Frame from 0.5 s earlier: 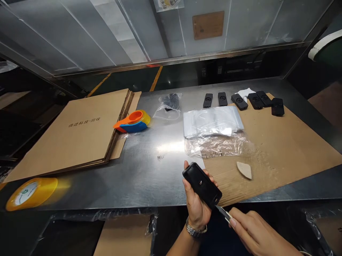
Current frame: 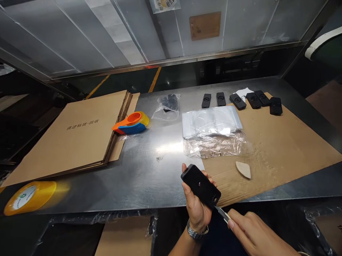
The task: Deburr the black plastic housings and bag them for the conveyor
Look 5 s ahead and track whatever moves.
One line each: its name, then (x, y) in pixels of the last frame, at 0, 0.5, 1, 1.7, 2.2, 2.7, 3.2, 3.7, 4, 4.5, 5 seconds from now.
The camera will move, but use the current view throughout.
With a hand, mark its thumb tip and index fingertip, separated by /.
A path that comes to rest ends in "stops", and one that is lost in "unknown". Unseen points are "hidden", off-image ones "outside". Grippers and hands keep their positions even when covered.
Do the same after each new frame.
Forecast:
black plastic housing: (201, 186) (196, 186) (191, 190) (193, 187) (198, 187) (199, 187) (201, 187) (201, 188) stops
utility knife: (232, 224) (233, 219) (226, 220) (228, 219) (239, 206) (241, 210) (243, 210) (243, 210) (244, 210) (244, 211) (240, 212)
left hand: (183, 181)/(184, 166) (177, 184)/(177, 168) (168, 197)/(168, 175) (174, 190)/(172, 174) (182, 178)/(184, 166) (184, 178)/(185, 165) (186, 178)/(187, 165) (187, 178)/(188, 165) (187, 179)/(188, 166) (191, 175)/(192, 165) (188, 182)/(188, 166)
right hand: (230, 223)/(232, 233) (235, 221)/(224, 215) (235, 226)/(222, 206) (242, 220)/(225, 202) (241, 209)/(228, 193) (240, 213)/(228, 198) (245, 211)/(230, 198) (243, 213)/(229, 198) (245, 211)/(231, 197) (245, 210)/(234, 207) (234, 209)/(237, 221)

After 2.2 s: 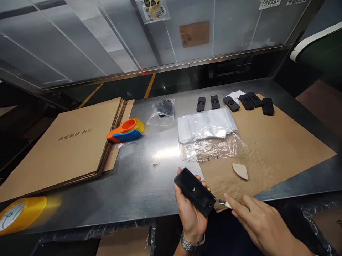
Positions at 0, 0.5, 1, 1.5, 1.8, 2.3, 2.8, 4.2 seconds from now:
utility knife: (236, 209) (238, 212) (240, 212) (241, 212) (242, 213) (242, 213) (238, 215) (234, 211)
left hand: (178, 184)/(180, 171) (179, 184)/(181, 171) (182, 184)/(183, 170) (183, 184)/(184, 170) (183, 184)/(184, 171) (187, 180)/(188, 169) (184, 187)/(184, 171) (180, 193)/(180, 177)
right hand: (238, 212)/(225, 196) (238, 216)/(225, 201) (242, 214)/(227, 201) (240, 216)/(226, 202) (242, 214)/(228, 200) (243, 212)/(232, 210) (232, 212)/(236, 224) (219, 197)/(221, 210)

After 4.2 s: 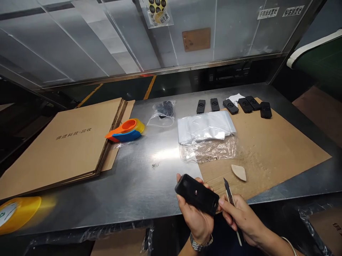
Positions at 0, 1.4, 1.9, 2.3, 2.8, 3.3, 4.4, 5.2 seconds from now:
black plastic housing: (197, 195) (198, 192) (202, 195) (204, 195) (218, 200) (225, 201) (236, 220) (226, 200)
utility knife: (233, 211) (231, 217) (231, 222) (234, 213) (229, 223) (230, 219) (245, 179) (238, 203)
left hand: (179, 193)/(179, 177) (182, 189)/(184, 176) (187, 186)/(192, 175) (191, 186)/(199, 177) (209, 183)/(227, 194) (219, 188)/(235, 199) (221, 194)/(243, 214) (211, 186)/(222, 186)
right hand: (218, 197)/(220, 210) (224, 211)/(215, 204) (220, 221)/(215, 219) (222, 211)/(226, 221) (222, 226)/(228, 228) (225, 216)/(232, 225) (233, 179)/(231, 186) (229, 214)/(224, 194)

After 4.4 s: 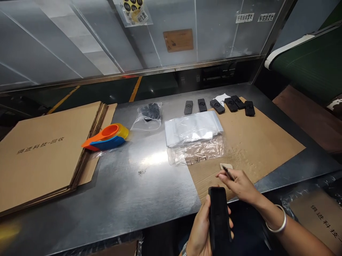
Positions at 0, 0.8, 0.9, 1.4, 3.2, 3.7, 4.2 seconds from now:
black plastic housing: (220, 219) (208, 201) (209, 201) (206, 194) (215, 178) (215, 178) (216, 183)
utility knife: (231, 176) (225, 201) (229, 201) (248, 161) (247, 164) stops
clear plastic bag: hidden hidden hidden hidden (210, 145) (213, 157) (200, 166)
left hand: (209, 194)/(231, 211) (199, 187)/(210, 186) (197, 184)/(214, 189) (196, 178)/(214, 183) (204, 134)/(206, 133) (207, 156)/(208, 158) (193, 167)/(196, 162)
right hand: (220, 178)/(219, 184) (217, 213)/(212, 193) (222, 219)/(215, 194) (244, 161)/(243, 154) (210, 140)/(209, 140) (221, 153)/(217, 157) (219, 179)/(219, 179)

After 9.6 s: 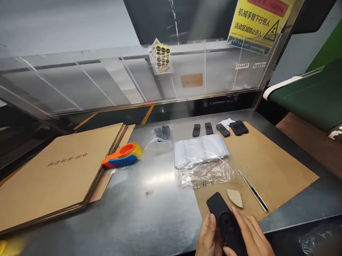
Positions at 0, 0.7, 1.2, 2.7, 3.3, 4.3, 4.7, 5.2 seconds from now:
black plastic housing: (227, 224) (220, 240) (218, 242) (197, 227) (192, 225) (191, 226) stops
utility knife: (254, 192) (254, 192) (254, 192) (251, 206) outside outside stops
left hand: (212, 213)/(220, 204) (210, 247)/(218, 226) outside/(219, 226) (188, 214)/(203, 216) (179, 216)/(198, 214) (177, 221)/(199, 217) (177, 221)/(199, 216) (176, 224)/(199, 217)
right hand: (229, 241)/(232, 209) (226, 255)/(227, 227) (233, 245)/(224, 219) (244, 196)/(243, 196) outside outside stops

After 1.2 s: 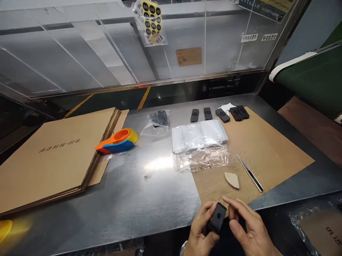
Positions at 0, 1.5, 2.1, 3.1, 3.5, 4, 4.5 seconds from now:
black plastic housing: (216, 220) (196, 207) (190, 205) (189, 207) (189, 207) (188, 208) (178, 210)
utility knife: (250, 174) (249, 188) (216, 246) (218, 247) (218, 248) (218, 248) (216, 241)
left hand: (217, 236)/(217, 206) (187, 196)/(202, 198) (178, 197)/(197, 196) (176, 202)/(197, 198) (176, 202)/(198, 197) (175, 205)/(197, 198) (163, 218)/(183, 199)
right hand: (231, 223)/(223, 200) (242, 179)/(241, 179) (212, 242)/outside (212, 242)/outside (213, 243)/outside (212, 243)/outside (220, 242)/(214, 251)

